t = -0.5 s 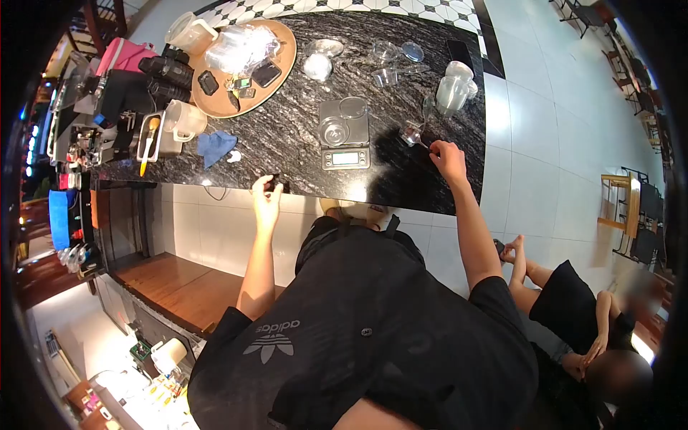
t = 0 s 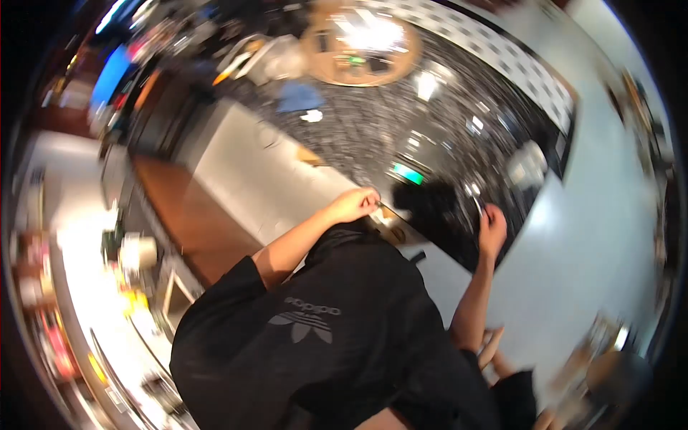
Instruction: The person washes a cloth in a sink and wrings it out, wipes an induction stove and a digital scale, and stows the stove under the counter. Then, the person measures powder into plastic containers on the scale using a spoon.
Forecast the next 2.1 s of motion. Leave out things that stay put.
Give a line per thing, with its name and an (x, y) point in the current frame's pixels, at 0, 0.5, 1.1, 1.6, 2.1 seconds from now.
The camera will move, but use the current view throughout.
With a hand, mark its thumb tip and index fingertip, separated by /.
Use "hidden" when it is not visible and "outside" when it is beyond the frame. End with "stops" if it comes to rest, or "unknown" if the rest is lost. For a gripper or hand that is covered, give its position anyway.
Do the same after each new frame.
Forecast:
left hand: (372, 210)/(372, 204) (127, 337)/(143, 329) (139, 253)/(140, 252) (160, 304)/(161, 302) (160, 302)/(162, 300)
right hand: (484, 213)/(487, 207) (375, 168)/(374, 166) (195, 208)/(199, 209) (121, 239)/(123, 241) (125, 238)/(132, 239)

